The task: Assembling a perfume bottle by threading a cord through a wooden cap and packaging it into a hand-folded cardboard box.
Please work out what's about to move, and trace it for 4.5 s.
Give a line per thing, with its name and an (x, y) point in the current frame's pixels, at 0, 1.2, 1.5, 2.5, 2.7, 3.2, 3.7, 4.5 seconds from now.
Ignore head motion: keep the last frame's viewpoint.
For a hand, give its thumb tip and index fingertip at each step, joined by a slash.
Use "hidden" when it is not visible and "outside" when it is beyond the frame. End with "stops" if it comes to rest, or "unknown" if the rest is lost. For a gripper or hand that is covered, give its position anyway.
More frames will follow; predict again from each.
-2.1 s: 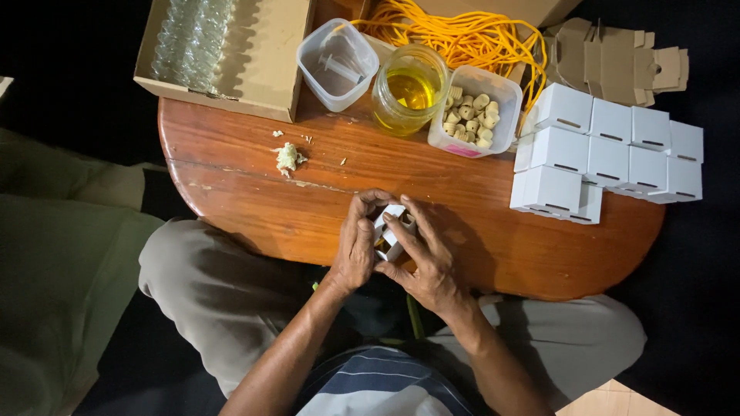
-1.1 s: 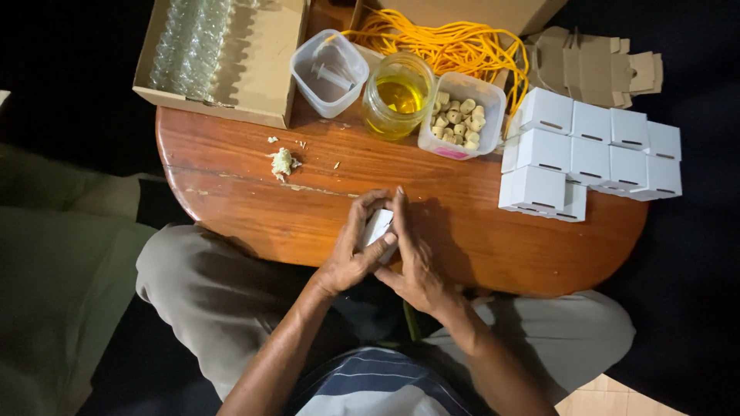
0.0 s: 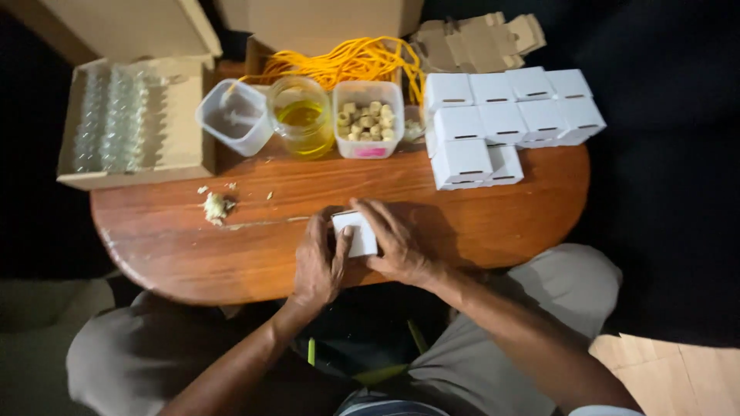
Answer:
small white cardboard box: (355, 233) (367, 219) (369, 213) (367, 208) (370, 208) (515, 163) (521, 168) (505, 163)
left hand: (349, 229)/(339, 211) (351, 203)/(361, 206) (363, 207)/(363, 210) (374, 224)/(363, 193) (369, 217)/(366, 190) (339, 200)/(346, 193) (353, 206)/(358, 201) (355, 211)/(360, 205)
right hand: (360, 254)/(351, 209) (369, 232)/(373, 203) (380, 202)/(371, 168) (373, 212)/(369, 182) (370, 211)/(372, 180) (521, 169)/(519, 151) (542, 154)/(544, 152) (529, 137)/(532, 140)

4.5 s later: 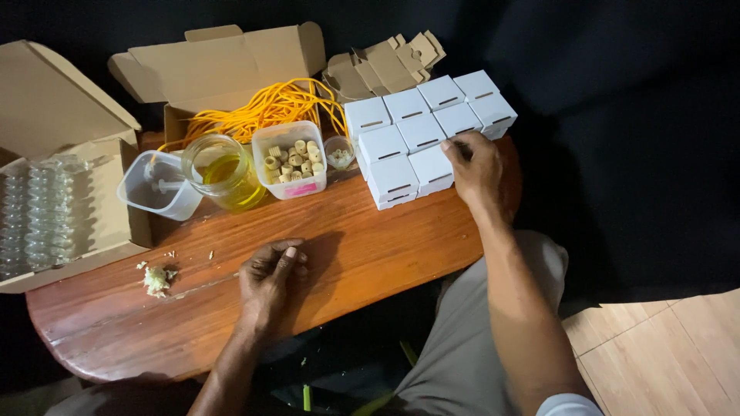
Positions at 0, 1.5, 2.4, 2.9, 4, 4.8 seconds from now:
left hand: (295, 250)/(300, 243) (312, 253)/(320, 246) (305, 249)/(309, 241) (302, 242)/(307, 246) (315, 251)/(315, 241) (311, 258)/(312, 242)
right hand: (445, 141)/(451, 143) (373, 197)/(402, 149) (320, 237)/(295, 218) (316, 232)/(290, 214) (328, 247)/(293, 220) (324, 244)/(298, 226)

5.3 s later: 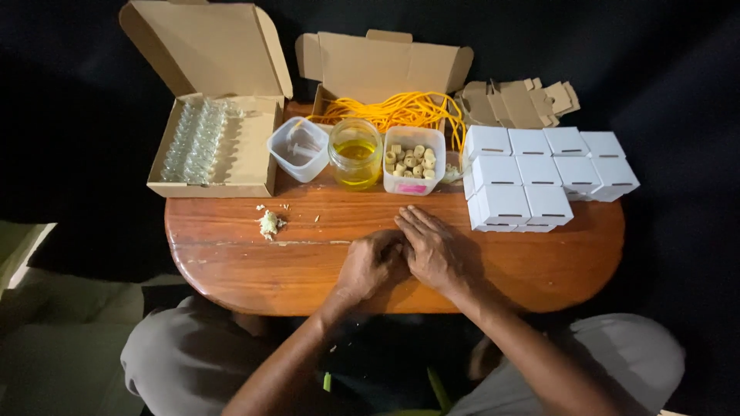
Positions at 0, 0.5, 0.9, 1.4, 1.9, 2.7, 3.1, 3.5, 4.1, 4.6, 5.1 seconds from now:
small clear glass bottle: (236, 112) (236, 112) (236, 112) (236, 112) (236, 112) (236, 112) (236, 111) (237, 110) (258, 157) (261, 165) (276, 172)
crumpled white tissue wad: (269, 224) (269, 224) (269, 224) (269, 224) (269, 224) (269, 224) (269, 224) (269, 224) (269, 224) (279, 220) (266, 209)
left hand: (402, 250)/(407, 239) (407, 249)/(409, 240) (406, 248)/(409, 240) (397, 243)/(405, 238) (372, 235)/(370, 235) (330, 218)/(323, 221) (292, 207)/(293, 209) (248, 184)/(232, 182) (268, 170)/(265, 158) (267, 174)/(262, 158) (282, 184)/(288, 168)
right hand: (410, 244)/(394, 217) (415, 245)/(395, 217) (417, 246)/(395, 215) (411, 243)/(396, 221) (407, 229)/(389, 221) (315, 168)/(287, 156) (244, 112)/(232, 106) (244, 107)/(244, 109) (269, 156)/(257, 145) (274, 218)/(266, 211) (293, 163)/(280, 158)

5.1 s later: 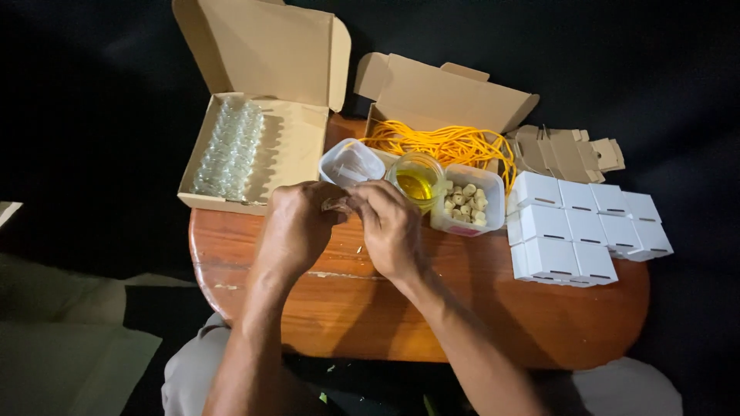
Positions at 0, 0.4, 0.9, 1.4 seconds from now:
small clear glass bottle: (338, 205) (293, 161) (343, 183) (413, 253)
crumpled white tissue wad: (314, 239) (305, 229) (296, 236) (288, 243)
left hand: (339, 217)/(348, 200) (309, 169)/(292, 151) (356, 192)/(346, 180) (409, 264)/(414, 251)
right hand: (358, 197)/(346, 192) (326, 214)/(305, 229) (402, 250)/(394, 253) (532, 171)/(538, 155)

